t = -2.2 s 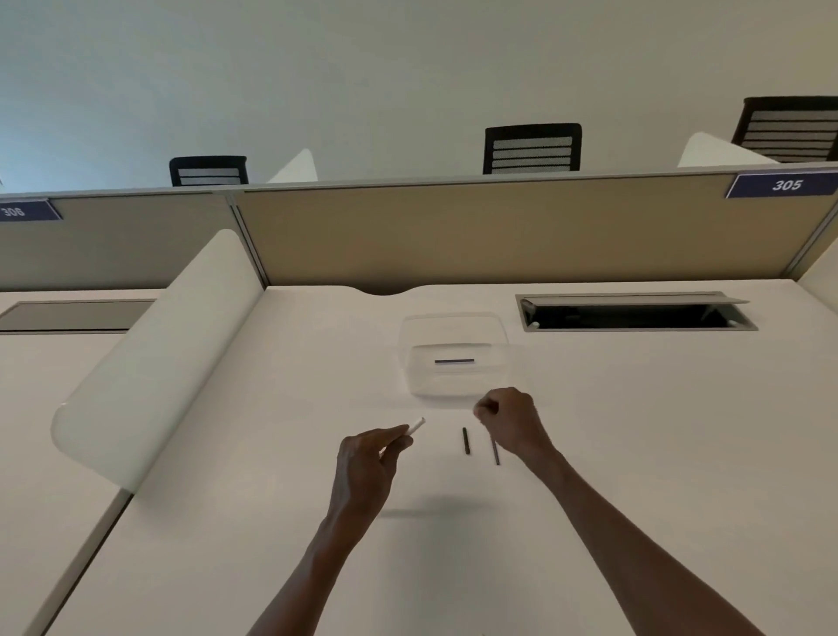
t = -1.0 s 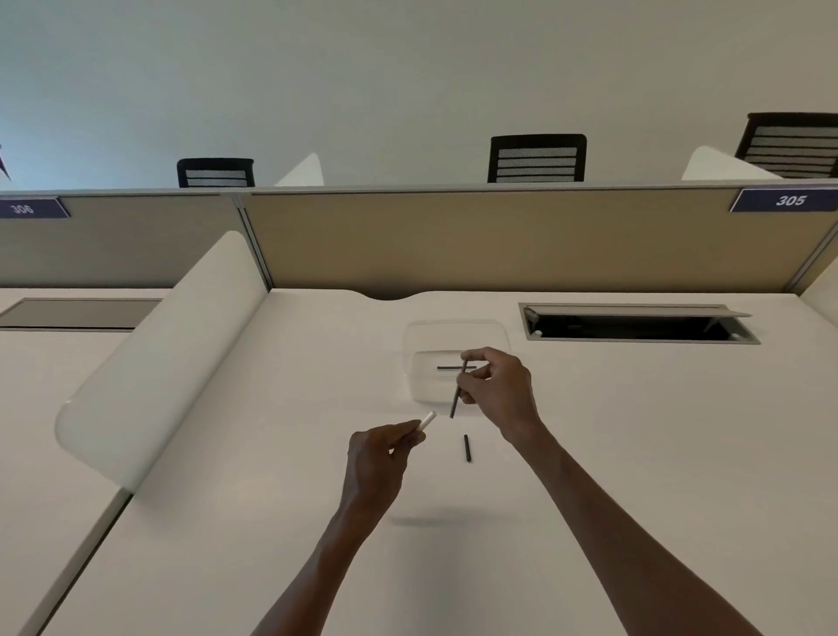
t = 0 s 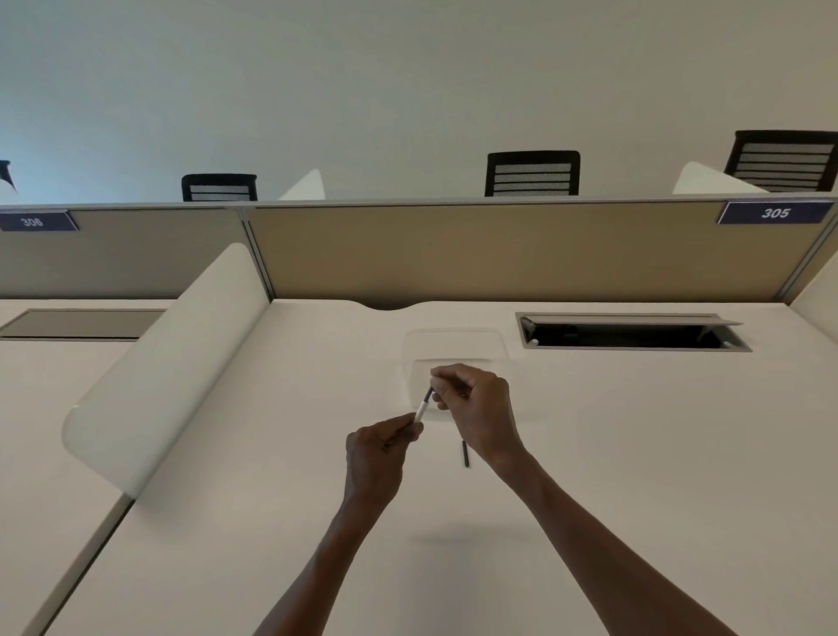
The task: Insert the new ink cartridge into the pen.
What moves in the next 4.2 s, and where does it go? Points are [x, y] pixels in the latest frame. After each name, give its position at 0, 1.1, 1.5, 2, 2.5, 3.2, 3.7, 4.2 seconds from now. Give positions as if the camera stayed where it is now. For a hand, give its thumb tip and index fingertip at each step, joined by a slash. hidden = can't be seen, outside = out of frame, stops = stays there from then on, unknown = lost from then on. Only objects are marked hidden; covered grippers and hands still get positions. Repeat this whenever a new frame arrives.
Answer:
white pen with black cap: [418, 416] [399, 415] [402, 415] [414, 413] [423, 425] [407, 434] [392, 428] [389, 412]
short black pen end plug: [465, 454] [463, 448] [461, 437] [434, 395] [441, 411] hidden hidden hidden
left hand: [414, 426]/[420, 418] [398, 424]/[402, 416] [399, 424]/[402, 417] [411, 426]/[412, 415] [420, 435]/[426, 422] [426, 432]/[436, 418] [420, 429]/[427, 409] [407, 406]/[417, 420]
right hand: [437, 382]/[434, 373] [465, 452]/[472, 457] [469, 446]/[471, 453] [445, 396]/[441, 392] [456, 404]/[443, 403] [442, 426]/[443, 429] [444, 411]/[441, 431] [439, 401]/[440, 417]

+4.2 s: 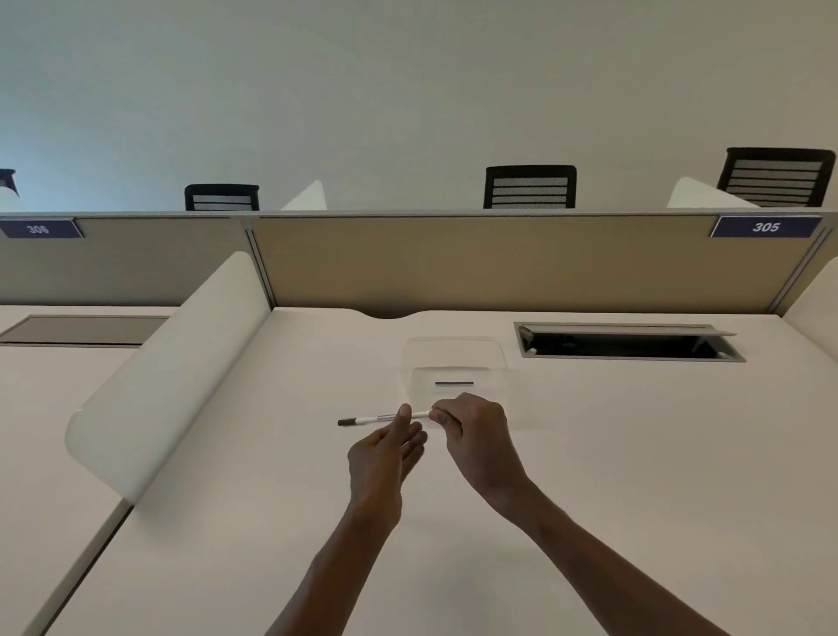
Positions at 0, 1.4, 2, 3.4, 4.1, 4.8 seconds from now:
white pen with black cap: [390, 417] [375, 410] [371, 410] [375, 402] [376, 397] [371, 386]
left hand: [408, 411]/[418, 425] [401, 411]/[410, 413] [395, 410]/[404, 410] [396, 404]/[407, 406] [399, 399]/[410, 401] [398, 391]/[410, 393]
right hand: [439, 406]/[441, 422] [431, 414]/[437, 427] [426, 416]/[430, 426] [427, 417]/[432, 425] [422, 397]/[436, 426] [427, 413]/[433, 408]

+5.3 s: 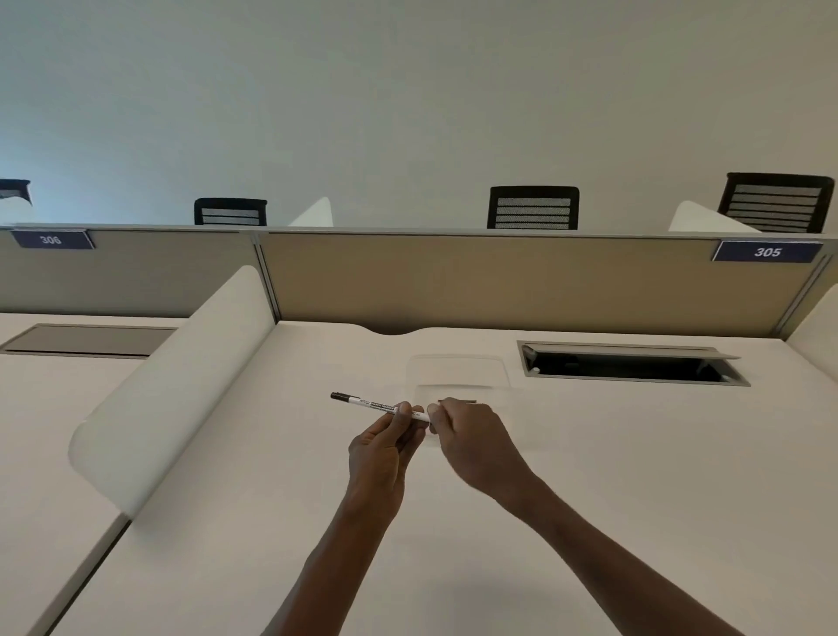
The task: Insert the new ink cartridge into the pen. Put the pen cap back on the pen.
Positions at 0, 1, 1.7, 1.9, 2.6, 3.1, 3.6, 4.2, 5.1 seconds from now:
white pen with black cap: [386, 408] [397, 406] [414, 404] [445, 384] [513, 411] [496, 398] [498, 394] [493, 405] [488, 408]
left hand: [407, 408]/[420, 410] [417, 410]/[430, 414] [430, 398]/[442, 401] [452, 431]/[458, 434] [415, 493]/[380, 464] stops
right hand: [434, 402]/[441, 434] [446, 420]/[441, 431] [439, 401]/[434, 395] [471, 373]/[463, 375] [524, 361]/[503, 354] [499, 353]/[482, 375] [495, 342]/[510, 390] [501, 352]/[510, 389] [495, 356]/[500, 394]

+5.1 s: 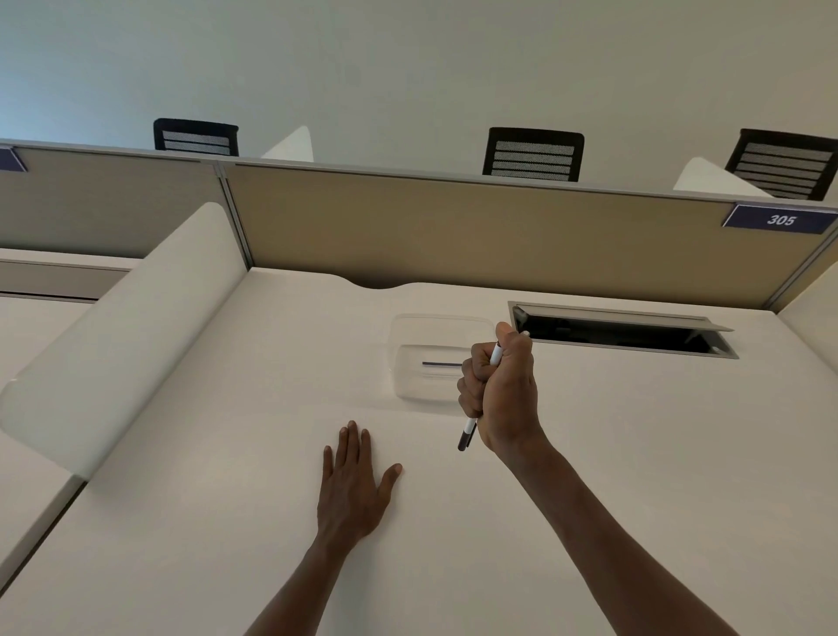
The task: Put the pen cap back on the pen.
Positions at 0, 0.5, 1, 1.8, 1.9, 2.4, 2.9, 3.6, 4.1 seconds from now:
white pen with black cap: [483, 391] [482, 393] [479, 387] [487, 379] [490, 379] [461, 377] [454, 430] [455, 471] [453, 469]
left hand: [394, 463]/[359, 429] [394, 464]/[359, 429] [394, 463]/[358, 428] [450, 427]/[467, 429] [450, 427]/[466, 428] [410, 396]/[400, 370] [409, 406]/[416, 367] [410, 454]/[387, 407] [404, 452]/[386, 408]
right hand: [495, 331]/[498, 375] [493, 334]/[496, 377] [513, 311]/[489, 360] [529, 318]/[500, 363] [534, 322]/[504, 365] [514, 356]/[484, 371] [475, 449]/[471, 452] [460, 488]/[468, 491] [454, 471]/[467, 483]

